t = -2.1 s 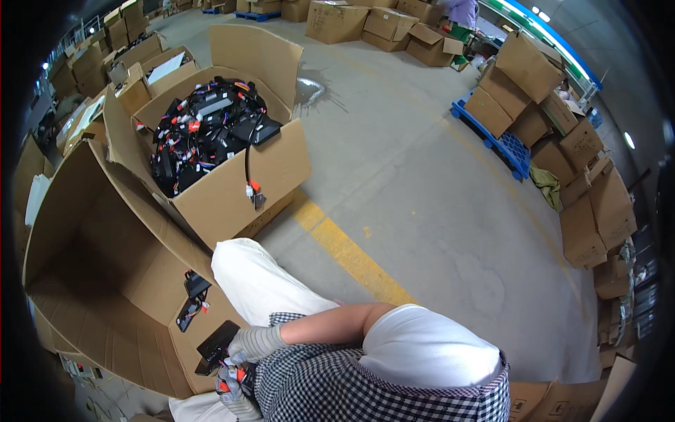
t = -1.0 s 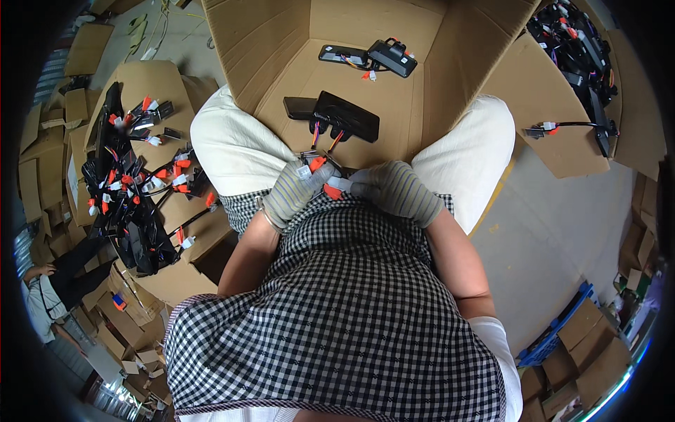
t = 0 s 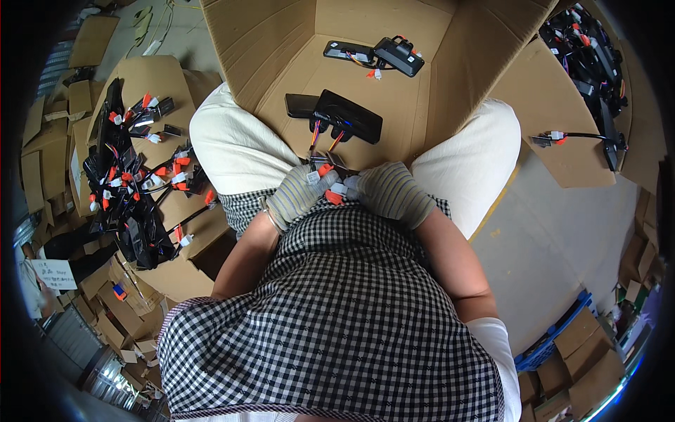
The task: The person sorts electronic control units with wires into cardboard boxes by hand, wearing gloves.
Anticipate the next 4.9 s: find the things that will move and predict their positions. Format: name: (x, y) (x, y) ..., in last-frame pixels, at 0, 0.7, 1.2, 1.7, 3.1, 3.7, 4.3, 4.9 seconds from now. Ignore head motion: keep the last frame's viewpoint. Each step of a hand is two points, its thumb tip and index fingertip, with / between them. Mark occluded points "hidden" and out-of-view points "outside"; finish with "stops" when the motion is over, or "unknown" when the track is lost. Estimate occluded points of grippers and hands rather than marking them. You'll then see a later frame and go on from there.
pair of black control units with wires: (336, 116) (334, 116) (333, 116) (334, 114) (102, 130) hidden hidden hidden
pair of black control units with wires: (377, 56) (377, 56) (377, 56) (377, 56) (377, 56) (377, 56) (371, 63) (330, 51)
large empty cardboard box: (367, 65) (367, 65) (367, 65) (367, 65) (367, 65) (381, 8) (345, 55) (345, 55)
multicolored test cable with white connectors: (352, 186) (344, 175) (344, 188) (355, 183) (403, 124) (351, 130) (356, 116) (348, 136)
left hand: (335, 177)/(331, 177) (338, 181)/(334, 180) (338, 197)/(332, 187) (349, 195)/(347, 182) (109, 159)/(103, 156) (354, 94)/(354, 70) (374, 103)/(367, 94) (305, 62)/(307, 63)
right hand: (355, 192)/(365, 188) (354, 177)/(354, 174) (360, 188)/(364, 183) (372, 182)/(365, 179) (400, 113)/(403, 120) (359, 132)/(362, 135) (360, 121)/(361, 117) (356, 142)/(353, 133)

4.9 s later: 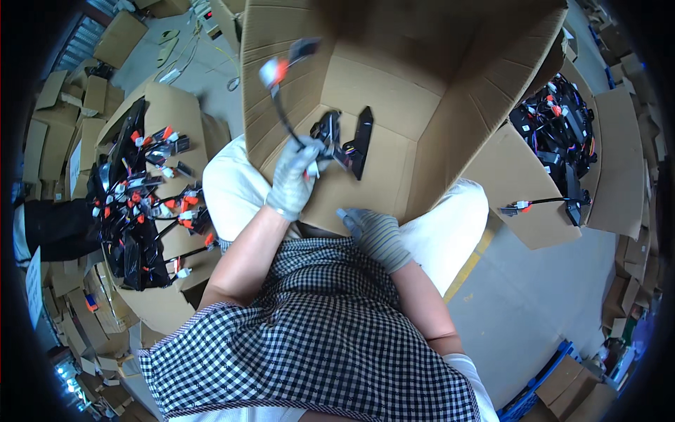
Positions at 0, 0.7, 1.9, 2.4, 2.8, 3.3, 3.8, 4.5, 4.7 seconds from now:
pair of black control units with wires: (343, 142) (307, 185) (312, 202) (322, 197) (321, 196) (323, 196) (321, 197) (324, 195) (326, 192)
multicolored test cable with white connectors: (343, 214) hidden (295, 258) (310, 236) (309, 254) (316, 248) (318, 252) (320, 256) (338, 242)
left hand: (320, 148)/(321, 148) (291, 243)/(297, 240) (289, 232)/(295, 225) (293, 242)/(293, 228) (306, 262)/(308, 243) (316, 258)/(319, 246) (320, 265)/(322, 256) (322, 271)/(329, 260) (323, 270)/(325, 261)
right hand: (349, 221)/(347, 212) (305, 251)/(294, 239) (304, 258)/(299, 254) (322, 243)/(315, 253) (323, 254)/(319, 260) (327, 252)/(324, 255) (332, 251)/(337, 247) (332, 254)/(331, 255) (329, 257)/(329, 257)

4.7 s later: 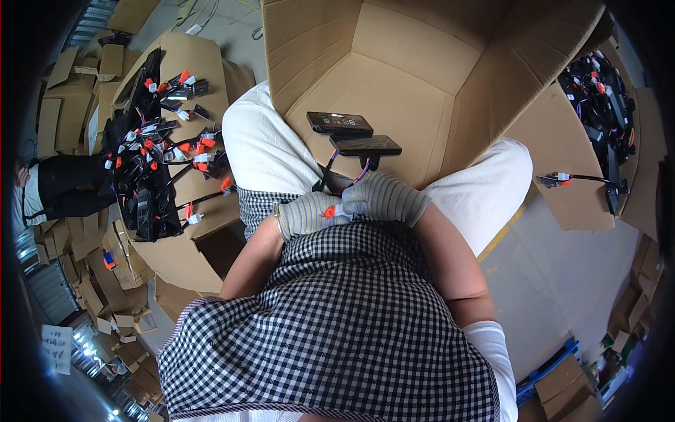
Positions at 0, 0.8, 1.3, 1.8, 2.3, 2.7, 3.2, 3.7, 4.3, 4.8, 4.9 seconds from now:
pair of black control units with wires: (354, 136) (223, 117) (87, 133) hidden hidden hidden hidden hidden hidden hidden hidden
large empty cardboard box: (403, 79) (403, 79) (403, 79) (403, 79) (404, 28) (415, 10) (404, 6) (408, 12) (408, 12) (400, 6) outside
multicolored test cable with white connectors: (365, 191) (442, 138) (446, 141) (456, 146) (491, 171) (494, 180) (485, 174) (458, 162) (465, 160) (392, 185) (399, 192)
right hand: (354, 207)/(354, 207) (452, 127)/(442, 123) (448, 125)/(442, 127) (463, 138)/(458, 135) (492, 180)/(484, 168) (498, 183)/(494, 173) (491, 175)/(500, 163) (475, 144)/(486, 133) (481, 145)/(493, 132) (482, 165)/(493, 155) (479, 170)/(491, 161)

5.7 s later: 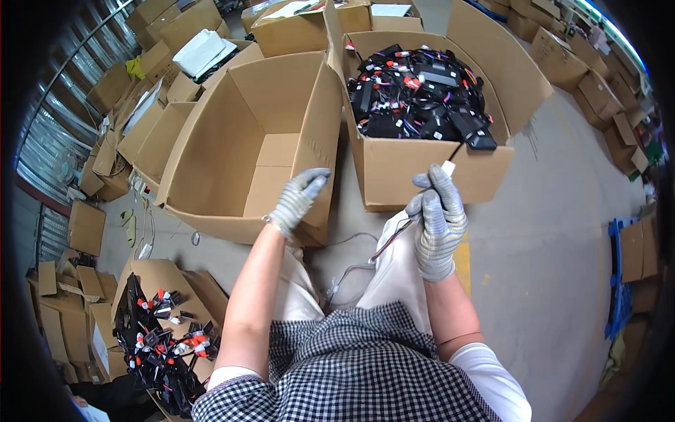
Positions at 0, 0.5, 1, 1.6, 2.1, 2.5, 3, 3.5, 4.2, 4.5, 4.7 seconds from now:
large empty cardboard box: (253, 153) (260, 148) (230, 155) (235, 158) (240, 173) (238, 181) (234, 206) (228, 208) (219, 196) (223, 193) (230, 181)
cardboard box full of black control units: (427, 111) (427, 111) (413, 103) (413, 96) (407, 99) (412, 98) (411, 97) (413, 101) (415, 99) (422, 105) (422, 105)
multicolored test cable with white connectors: (390, 241) (338, 129) (311, 179) (316, 194) (338, 200) (348, 172) (354, 185) (360, 187) (357, 206) (350, 146) (334, 164)
left hand: (323, 178)/(326, 168) (331, 93)/(335, 93) (300, 112)/(301, 104) (280, 92)/(275, 83) (161, 221)/(158, 222) (174, 279)/(160, 279) (186, 313)/(164, 306) (197, 324)/(176, 316) (238, 272)/(232, 276) (238, 273)/(234, 274) (249, 239)/(240, 244)
right hand: (430, 196)/(434, 168) (324, 62)/(342, 37) (282, 138)/(286, 113) (311, 139)/(311, 117) (316, 128)/(317, 106) (335, 111)/(341, 97) (333, 119)/(332, 100) (331, 122)/(329, 106) (334, 128)/(331, 114) (357, 157)/(353, 144) (345, 170)/(344, 166)

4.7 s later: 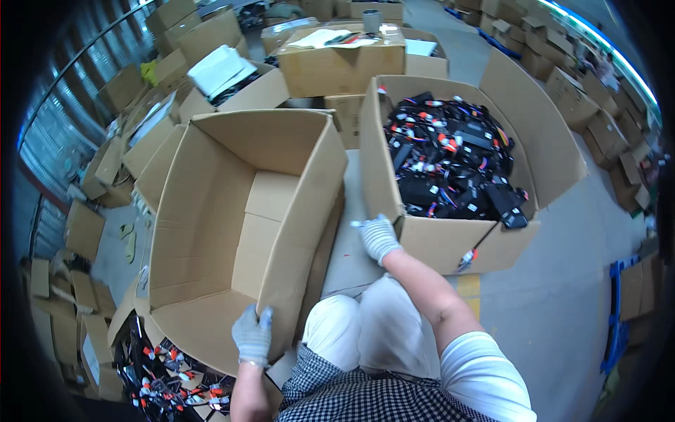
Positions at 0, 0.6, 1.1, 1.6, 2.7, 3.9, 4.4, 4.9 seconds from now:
large empty cardboard box: (243, 232) (261, 211) stops
cardboard box full of black control units: (454, 169) (492, 196) (492, 196) (462, 175) (437, 170) (431, 230) stops
multicolored test cable with white connectors: (356, 224) (490, 270) (379, 279) (387, 233) (404, 168) (410, 345) (483, 377) (354, 356)
left hand: (268, 307)/(256, 307) (367, 267)/(357, 237) (394, 235)/(392, 230) (387, 186)/(384, 173) (402, 174)/(399, 174) (423, 338)/(425, 313) (412, 375)/(410, 364) (368, 366)/(394, 362)
right hand: (368, 232)/(366, 226) (465, 290)/(465, 270) (514, 249)/(512, 234) (542, 190)/(547, 190) (528, 209)/(528, 210) (411, 354)/(395, 329) unknown

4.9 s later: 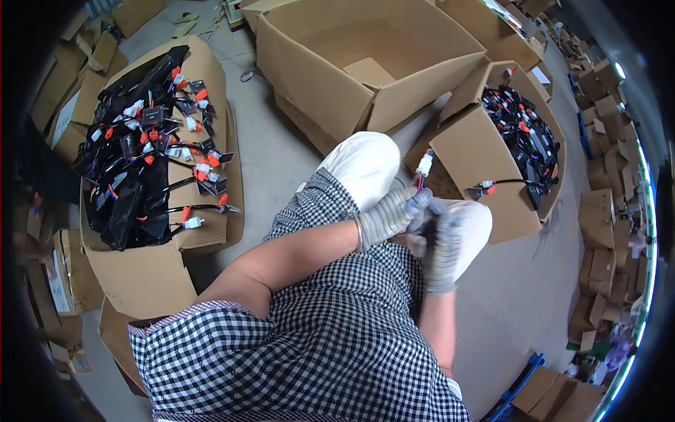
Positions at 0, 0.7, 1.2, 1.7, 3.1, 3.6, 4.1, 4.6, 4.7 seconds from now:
large empty cardboard box: (364, 63) (364, 63) (364, 63) (364, 63) (387, 65) (380, 53) (381, 55) (388, 57) (398, 53)
multicolored test cable with white connectors: (422, 179) (497, 299) (479, 331) (469, 238) (535, 315) (538, 308) (520, 340) (487, 252) (477, 251)
left hand: (432, 194)/(437, 214) (418, 189)/(419, 178) (416, 261)/(426, 233) (451, 241)/(449, 235) (369, 112)/(366, 127) (431, 131)/(434, 96) (379, 108)/(386, 93) (342, 99)/(345, 77) (371, 101)/(374, 80)
right hand: (447, 216)/(439, 199) (599, 394)/(606, 385) unknown

